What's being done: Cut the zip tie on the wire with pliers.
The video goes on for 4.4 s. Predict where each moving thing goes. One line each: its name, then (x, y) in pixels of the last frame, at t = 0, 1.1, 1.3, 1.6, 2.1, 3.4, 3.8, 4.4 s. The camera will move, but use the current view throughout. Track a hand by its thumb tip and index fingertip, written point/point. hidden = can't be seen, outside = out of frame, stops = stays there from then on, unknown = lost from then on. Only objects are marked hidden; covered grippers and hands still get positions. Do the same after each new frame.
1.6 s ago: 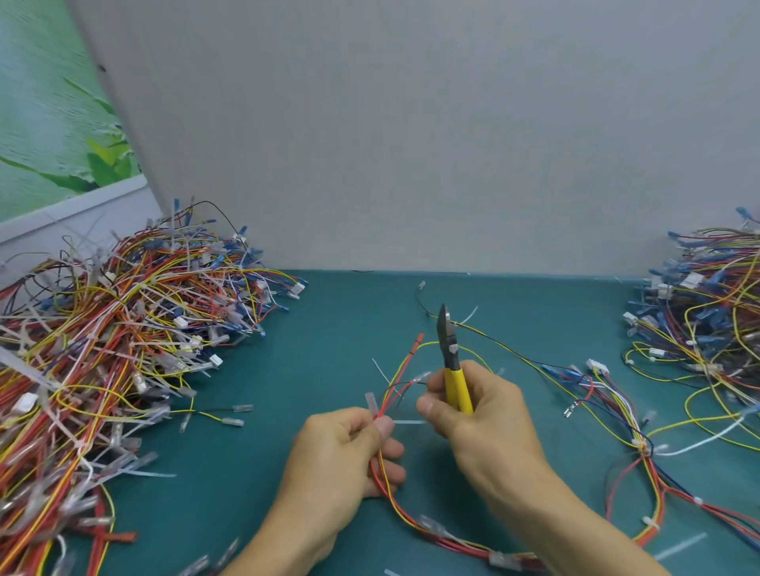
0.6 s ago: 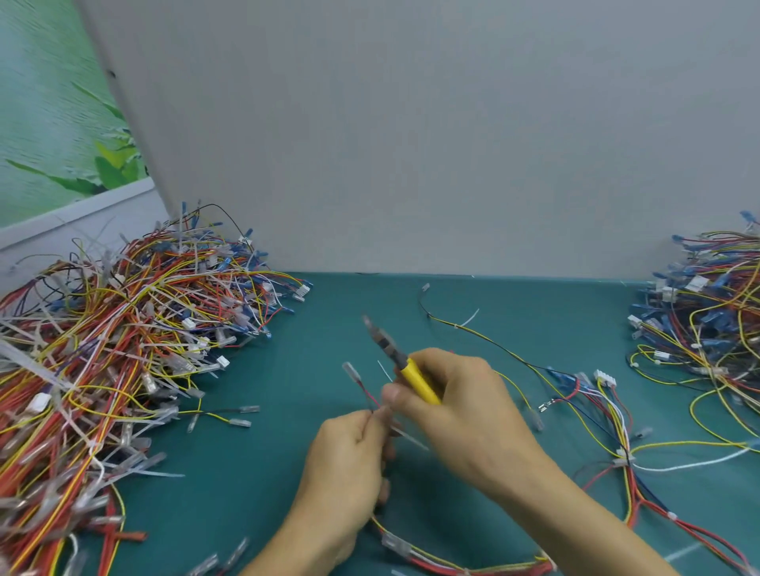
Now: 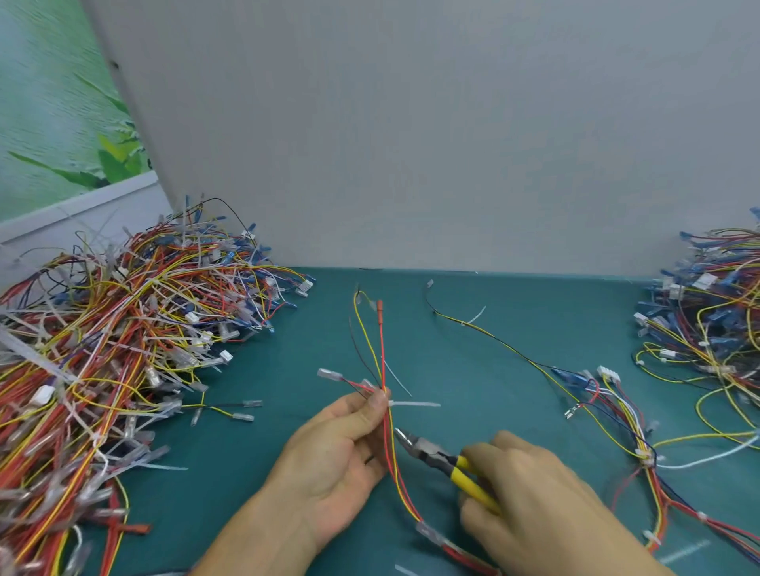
yellow-handled cutting pliers: (455, 470) (450, 438) (453, 442) (436, 455) (422, 424) (494, 311) (492, 338) (471, 385)
red and yellow wire harness: (463, 555) (470, 529) (473, 541) (447, 532) (436, 487) (423, 495) (400, 498) (445, 529)
white zip tie tails: (414, 404) (412, 377) (408, 389) (397, 412) (412, 337) (403, 325) (426, 353) (435, 416)
left hand: (394, 405)/(393, 404) (398, 411)/(401, 409) (405, 415)/(389, 442) (396, 417)/(401, 414) (399, 332)/(404, 333) (395, 333)/(397, 343) (437, 383)/(436, 372) (429, 438)/(461, 423)
right hand: (453, 482)/(473, 471) (453, 438)/(459, 421) (481, 515)/(493, 480) outside/(476, 503) (427, 440)/(436, 420) (496, 324)/(504, 333) (466, 346)/(474, 369) (461, 406)/(480, 423)

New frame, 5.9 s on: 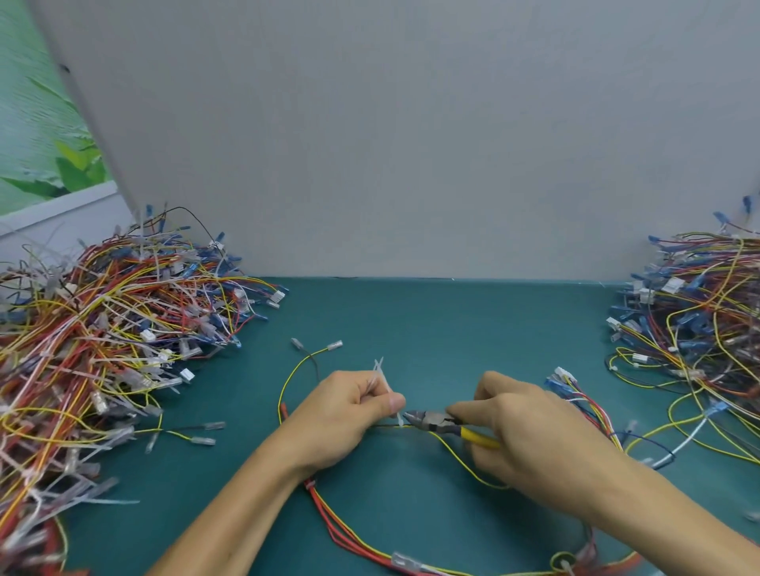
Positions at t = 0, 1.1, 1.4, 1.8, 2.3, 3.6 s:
yellow-handled cutting pliers: (461, 429) (453, 428) (450, 427) (455, 406) (668, 293) (720, 309)
red and yellow wire harness: (439, 569) (437, 571) (436, 571) outside outside (529, 317)
white zip tie tails: (382, 376) (385, 375) (384, 374) (371, 352) outside hidden
left hand: (402, 395)/(385, 414) (404, 399)/(387, 417) (405, 398)/(388, 416) (389, 367)/(378, 389) outside (317, 375)/(336, 387)
right hand: (463, 428)/(457, 418) (458, 415)/(457, 408) (466, 415)/(459, 414) (458, 405)/(459, 408) (607, 301)/(608, 295) (665, 270)/(674, 271)

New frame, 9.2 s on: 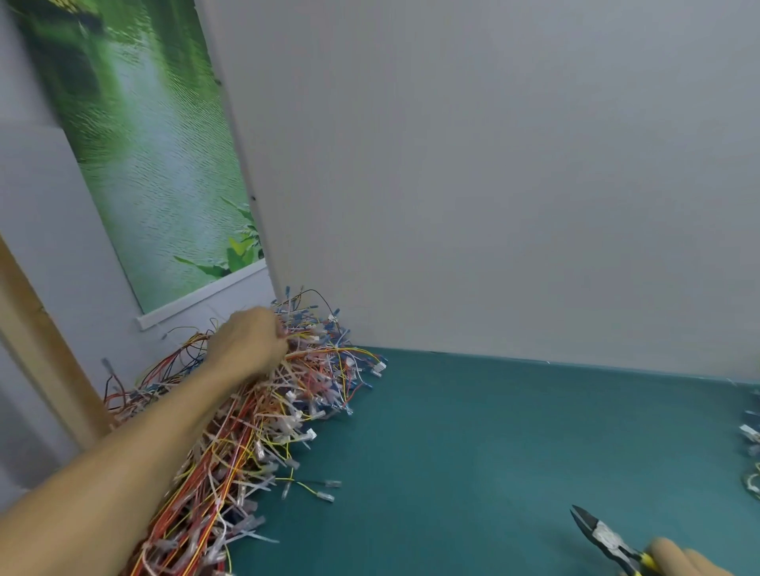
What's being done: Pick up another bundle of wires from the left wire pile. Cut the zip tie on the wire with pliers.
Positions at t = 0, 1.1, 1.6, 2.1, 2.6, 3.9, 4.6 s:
yellow-handled cutting pliers: hidden outside (655, 425) outside (755, 382) (748, 536) (705, 517)
red and yellow wire harness: hidden (413, 467) (497, 513) (520, 473) (483, 387) (528, 533) (528, 571)

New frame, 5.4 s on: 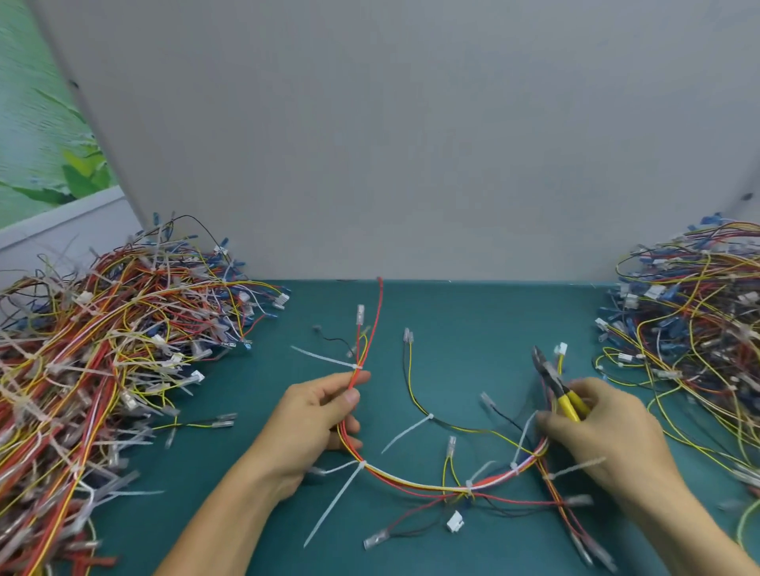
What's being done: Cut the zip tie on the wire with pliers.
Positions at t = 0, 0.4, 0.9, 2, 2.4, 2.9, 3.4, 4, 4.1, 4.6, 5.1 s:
yellow-handled cutting pliers: (564, 398) (579, 395) (576, 408) (587, 424) (559, 426) (631, 401) (645, 388) (642, 391) (640, 391) (654, 394) (642, 445)
red and yellow wire harness: (422, 488) (427, 497) (424, 503) (421, 512) (415, 518) (422, 522) (433, 535) (420, 519) (419, 522) stops
left hand: (356, 394)/(370, 375) (356, 416)/(363, 392) (340, 399)/(356, 388) (332, 433)/(354, 418) (331, 434)/(351, 428) (335, 414)/(312, 431) (610, 448)/(630, 437) (557, 478)/(556, 456) (550, 469)/(553, 450) (541, 454)/(550, 447) (534, 449)/(542, 425)
right hand: (537, 413)/(556, 406) (536, 415)/(570, 401) (542, 426)/(576, 424) (562, 457)/(587, 449) (547, 451)/(573, 450) (577, 397)/(589, 404) (610, 352)/(609, 378) (607, 350)/(594, 375) (608, 351)/(594, 377) (594, 388)/(602, 374) (625, 482)/(619, 472)

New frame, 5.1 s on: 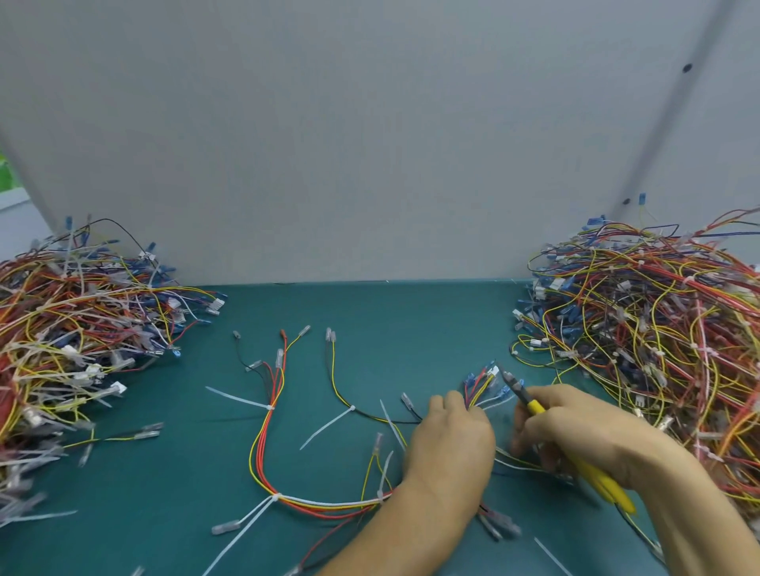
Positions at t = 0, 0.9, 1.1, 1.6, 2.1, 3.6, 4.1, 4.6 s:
yellow-handled cutting pliers: (540, 413) (549, 391) (522, 371) (504, 442) (502, 440) (524, 437) (502, 503) (496, 497)
red and yellow wire harness: (344, 507) (319, 515) (322, 513) (318, 517) (322, 514) (356, 512) stops
white zip tie tail: hidden (438, 403) (441, 405) (439, 394) (442, 391) (393, 310) (433, 436) hidden
left hand: (454, 427)/(463, 406) (447, 409)/(448, 413) (446, 409)/(449, 412) (452, 402)/(450, 415) (454, 399)/(458, 408) (402, 332)/(422, 328) (450, 468)/(455, 460) (456, 446)/(453, 460)
right hand: (528, 447)/(523, 439) (516, 417)/(516, 386) (503, 401)/(507, 382) (517, 442)/(516, 425) (517, 439)/(517, 424) (523, 435)/(527, 406) (512, 496)/(510, 465) (503, 486)/(505, 467)

